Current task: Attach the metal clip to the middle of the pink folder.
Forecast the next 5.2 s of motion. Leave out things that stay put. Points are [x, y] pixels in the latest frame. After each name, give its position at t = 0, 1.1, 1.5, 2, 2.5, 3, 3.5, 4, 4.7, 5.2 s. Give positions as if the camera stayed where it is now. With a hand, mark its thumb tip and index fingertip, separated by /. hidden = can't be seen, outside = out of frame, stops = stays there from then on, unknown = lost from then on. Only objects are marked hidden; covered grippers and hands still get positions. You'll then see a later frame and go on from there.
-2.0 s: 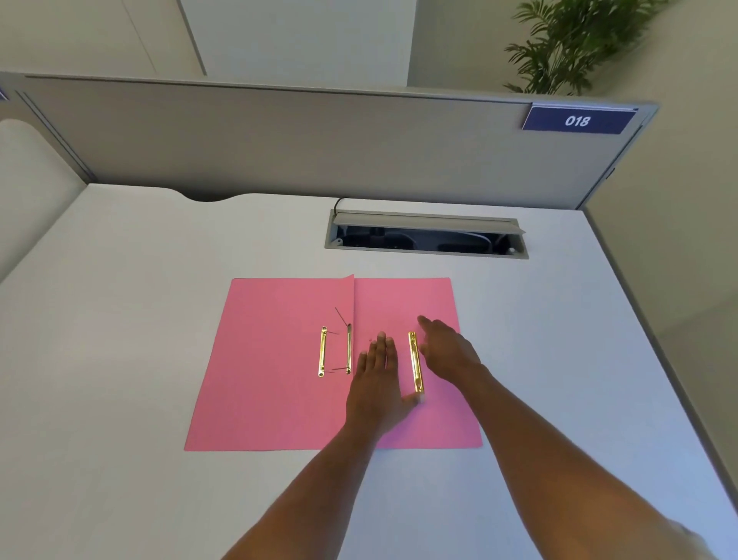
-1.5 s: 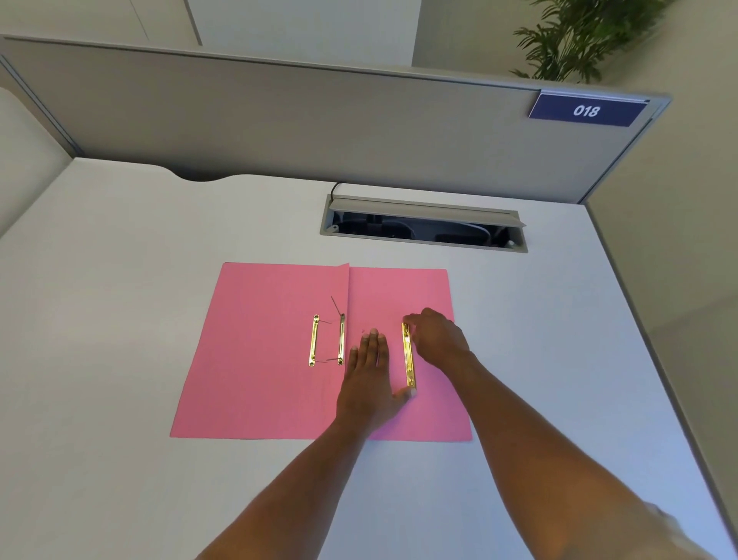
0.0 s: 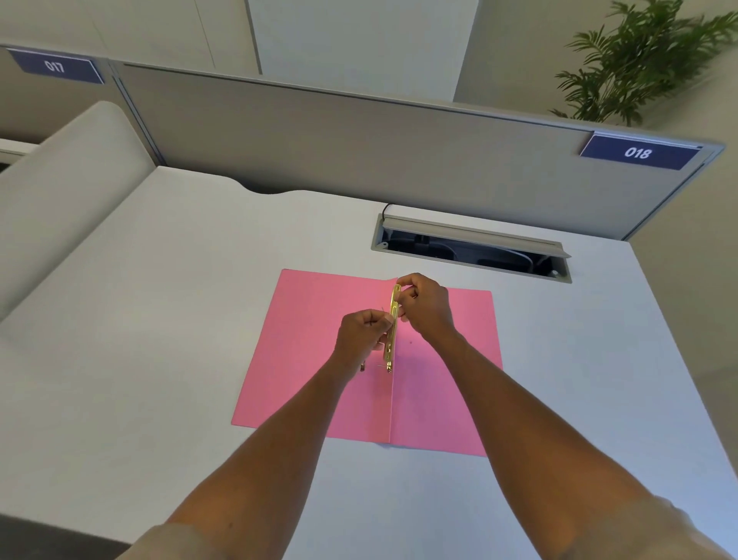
gold metal clip bar: [392, 320] [376, 328] [378, 330] [379, 329] [379, 329] [379, 329] [381, 331] [386, 338] [389, 347] [392, 348]
left hand: [389, 320]/[392, 325] [374, 325]/[378, 329] [375, 328]/[379, 331] [377, 327]/[379, 330] [379, 326]/[379, 330] [379, 325]/[380, 331] [380, 328]/[381, 332] [382, 340]/[386, 338] [378, 356]/[385, 334] [384, 357]/[390, 334]
right hand: [407, 294]/[400, 286] [388, 318]/[384, 315] [390, 318]/[388, 315] [383, 369]/[376, 365] [385, 356]/[375, 356] [383, 360]/[375, 356] [386, 359]/[376, 356] [388, 353]/[387, 353] [393, 363]/[396, 361] [393, 365]/[397, 367]

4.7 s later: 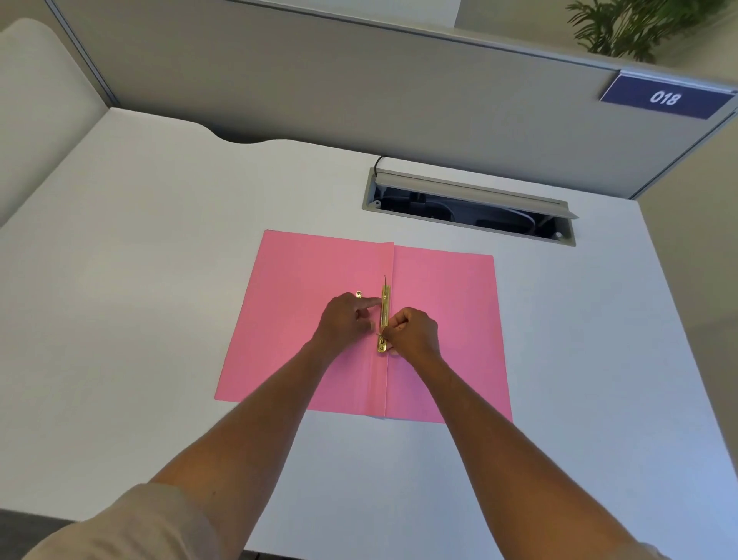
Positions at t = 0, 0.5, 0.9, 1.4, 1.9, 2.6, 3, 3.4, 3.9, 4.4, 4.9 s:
left hand: [372, 328]/[379, 304] [377, 328]/[384, 303] [385, 333]/[388, 308] [384, 333]/[387, 305] [383, 331]/[386, 306] [382, 331]/[386, 306] [382, 333]/[385, 311] [383, 330]/[385, 314] [383, 336]/[386, 311] stops
right hand: [388, 335]/[391, 333] [387, 337]/[392, 339] [401, 312]/[398, 309] [397, 292]/[392, 290] [399, 291]/[393, 291] [392, 283]/[396, 286] [404, 296]/[403, 298] [388, 347]/[391, 345] [396, 358]/[385, 351] [395, 350]/[388, 352] [390, 349]/[381, 351]

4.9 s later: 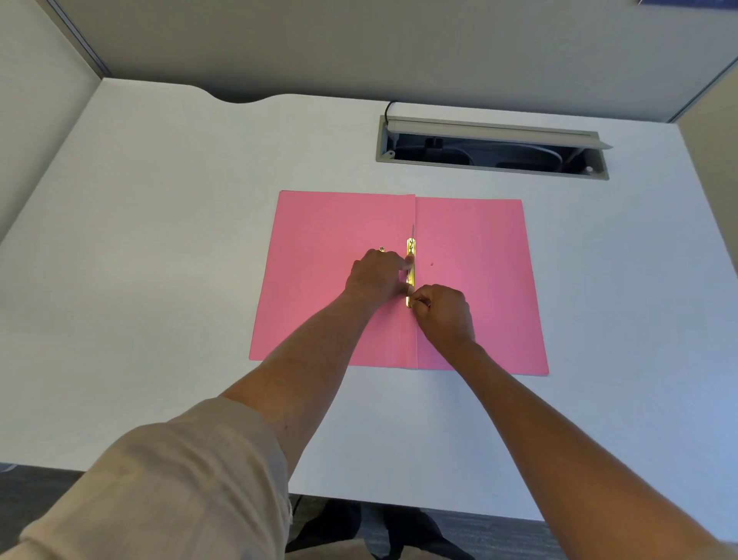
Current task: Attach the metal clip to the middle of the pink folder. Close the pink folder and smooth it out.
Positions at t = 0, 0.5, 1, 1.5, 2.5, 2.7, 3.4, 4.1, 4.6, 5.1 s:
pink paper folder: [400, 276] [400, 276] [400, 276] [400, 276] [400, 276] [400, 276] [404, 280] [407, 275] [438, 277] [475, 277]
left hand: [411, 290]/[410, 263] [412, 291]/[410, 264] [413, 291]/[409, 263] [412, 289]/[412, 260] [338, 256]/[313, 235] [305, 258]/[271, 240] [275, 254]/[265, 249] [278, 209]/[279, 206] [370, 169]/[362, 137] [516, 184]/[507, 189]
right hand: [419, 301]/[409, 304] [423, 326]/[419, 329] [450, 329]/[445, 322] [452, 283]/[473, 251] [454, 282]/[474, 252] [454, 282]/[474, 253] [453, 282]/[473, 252] [454, 282]/[474, 253] [455, 282]/[474, 254] [465, 282]/[485, 252]

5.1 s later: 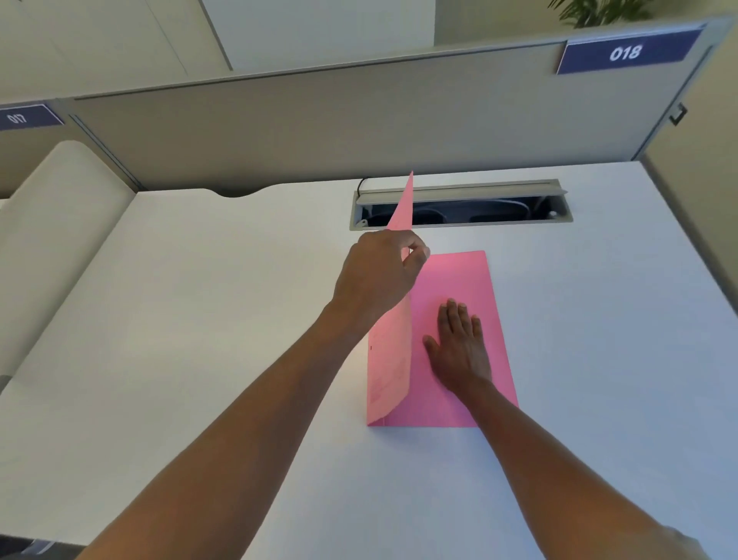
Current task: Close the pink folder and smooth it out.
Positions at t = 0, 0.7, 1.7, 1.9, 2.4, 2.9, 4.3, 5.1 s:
pink paper folder: [409, 331] [444, 331] [432, 339] [432, 339] [432, 339] [432, 339] [317, 283] [291, 259]
left hand: [426, 245]/[426, 249] [511, 298]/[499, 293] [505, 343]/[498, 314] [473, 346]/[468, 307] [398, 342]/[381, 309] [388, 340]/[370, 304] [271, 294]/[260, 265] [251, 270]/[237, 246]
right hand: [432, 335]/[450, 304] [515, 327]/[520, 301] [521, 327]/[529, 301] [517, 327]/[530, 300] [453, 334]/[472, 301] [451, 340]/[468, 305] [369, 266]/[373, 250] [341, 241]/[340, 226]

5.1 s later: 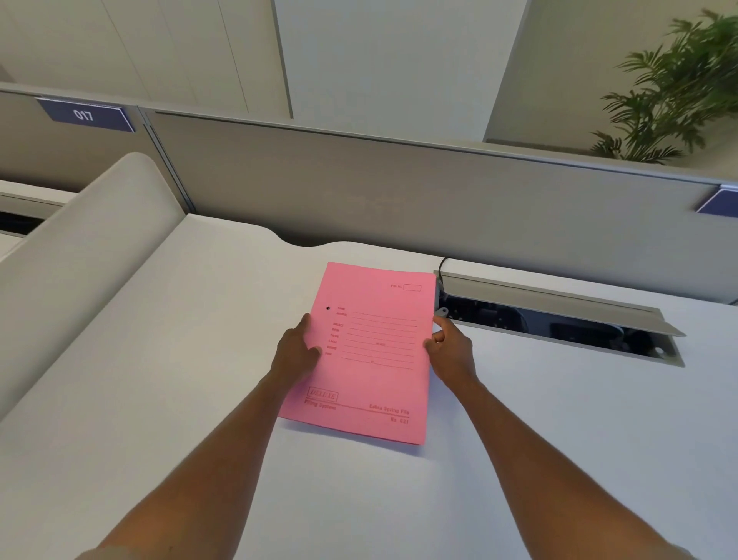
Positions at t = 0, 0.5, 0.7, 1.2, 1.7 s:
pink paper folder: [368, 348] [371, 331] stops
left hand: [316, 348]/[302, 314] [323, 326]/[311, 301] [323, 325]/[313, 301] [348, 315]/[343, 296] [371, 333]/[363, 305]
right hand: [430, 340]/[429, 320] [428, 325]/[428, 318] [429, 326]/[427, 320] [407, 319]/[411, 305] [385, 338]/[403, 311]

